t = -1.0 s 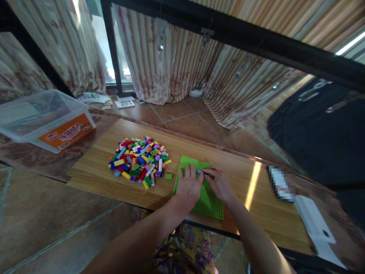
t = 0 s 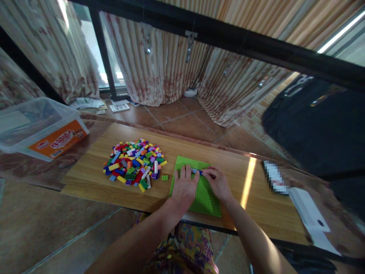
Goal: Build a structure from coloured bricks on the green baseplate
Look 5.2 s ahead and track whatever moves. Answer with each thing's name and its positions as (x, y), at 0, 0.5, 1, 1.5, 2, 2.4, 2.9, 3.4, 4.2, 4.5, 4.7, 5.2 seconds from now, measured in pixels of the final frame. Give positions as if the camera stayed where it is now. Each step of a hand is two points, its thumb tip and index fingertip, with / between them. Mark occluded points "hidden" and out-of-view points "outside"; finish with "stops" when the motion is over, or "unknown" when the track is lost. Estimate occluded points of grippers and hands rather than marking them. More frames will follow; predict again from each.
small lilac brick: hidden hidden hidden hidden hidden hidden hidden hidden (158, 175) (163, 172) (166, 174) (164, 181)
blue brick: hidden hidden hidden hidden hidden hidden hidden hidden hidden (158, 173) (161, 174) (157, 182)
left hand: (191, 180)/(198, 172) (193, 178)/(197, 172) (185, 182)/(191, 166) (181, 178)/(184, 161) (182, 179)/(187, 162) (183, 181)/(188, 164) (170, 187)/(177, 170) (135, 195)/(137, 183) (144, 189)/(144, 178) (145, 186)/(144, 176) (150, 186)/(149, 174) (161, 184)/(163, 178)
right hand: (203, 171)/(200, 173) (202, 171)/(200, 172) (208, 166)/(202, 167) (204, 150)/(200, 150) (187, 152)/(191, 144) (188, 152)/(192, 145) (192, 151)/(191, 147) (161, 174)/(158, 168) (157, 177)/(152, 173) (163, 174)/(159, 171) (167, 173)/(164, 170) (167, 180)/(164, 177)

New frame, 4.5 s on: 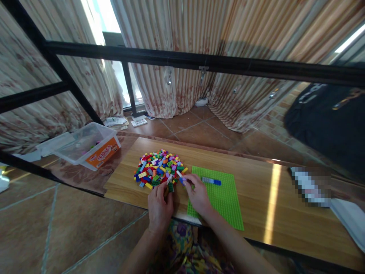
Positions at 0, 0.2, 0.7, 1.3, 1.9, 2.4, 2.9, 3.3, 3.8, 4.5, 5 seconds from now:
small lilac brick: (185, 180) (188, 181) (188, 187) (206, 190) (206, 188) (207, 183) stops
blue brick: (181, 180) (184, 181) (181, 189) (198, 193) (190, 184) (199, 188) stops
left hand: (169, 193)/(169, 183) (175, 192)/(173, 181) (184, 190)/(186, 185) (198, 195)/(201, 191) (192, 185)/(194, 182) (201, 191)/(203, 187) stops
right hand: (185, 182)/(181, 179) (189, 181)/(186, 178) (190, 186)/(187, 184) (209, 189)/(205, 188) (207, 190)/(204, 188) (209, 186)/(206, 182) (208, 185)/(204, 184) (208, 186)/(203, 185) (208, 188)/(202, 184) (212, 188)/(206, 182) (212, 191)/(205, 182)

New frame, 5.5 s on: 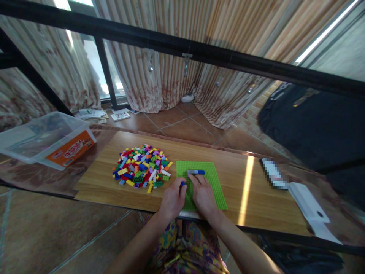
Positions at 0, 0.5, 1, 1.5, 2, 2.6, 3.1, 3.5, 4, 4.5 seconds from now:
blue brick: (183, 183) (184, 184) (188, 183) (191, 182) stops
left hand: (185, 186)/(188, 183) (186, 187)/(186, 182) (190, 185)/(190, 185) (189, 181)/(190, 180) (188, 179)/(189, 178) (189, 179)/(189, 178) (187, 176)/(188, 178) (184, 181)/(186, 187) (186, 185)/(186, 188) (186, 185)/(186, 189)
right hand: (195, 184)/(188, 175) (196, 182)/(188, 176) (203, 186)/(198, 181) (202, 186)/(197, 182) (195, 189)/(192, 181) (195, 188)/(191, 181) (197, 188)/(192, 180) (195, 181)/(192, 184) stops

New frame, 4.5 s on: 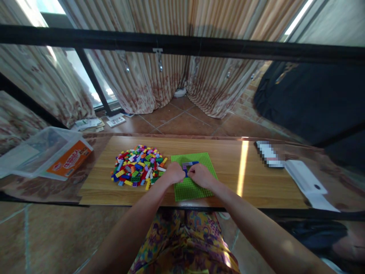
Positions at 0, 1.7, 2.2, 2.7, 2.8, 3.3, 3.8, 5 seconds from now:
dark green brick: (155, 180) (155, 180) (163, 176) (173, 172) (184, 171) (191, 178) (193, 176) (186, 177)
left hand: (182, 178)/(183, 181) (189, 181)/(188, 169) unknown
right hand: (189, 173)/(188, 177) (190, 169)/(189, 163) unknown

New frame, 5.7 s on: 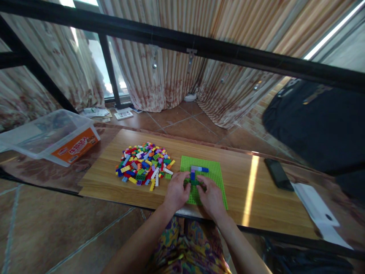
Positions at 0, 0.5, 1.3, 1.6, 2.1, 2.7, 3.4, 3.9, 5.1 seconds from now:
left hand: (187, 185)/(191, 174) (191, 186)/(195, 183) (191, 188)/(193, 184) (189, 187)/(193, 182) (192, 187)/(194, 175) (195, 192)/(197, 176) (195, 197)/(200, 185) (194, 198)/(202, 188) unknown
right hand: (200, 186)/(196, 178) (199, 185)/(194, 183) (198, 185)/(193, 185) (197, 185)/(192, 185) (199, 186)/(196, 179) (201, 186)/(196, 181) (204, 185)/(200, 179) (206, 184)/(202, 180) (173, 177)/(169, 176)

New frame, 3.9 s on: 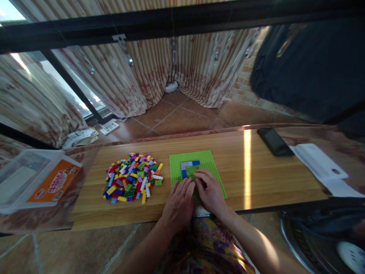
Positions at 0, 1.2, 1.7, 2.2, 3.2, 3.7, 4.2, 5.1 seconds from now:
small lilac brick: hidden hidden (143, 181) (163, 177) (195, 180) stops
right hand: (198, 180)/(193, 177) (162, 183)/(159, 184) (144, 184)/(142, 181) (163, 179)/(161, 175) (196, 181)/(195, 178) (196, 181)/(194, 179) (196, 181)/(194, 179) (207, 174)/(205, 172)

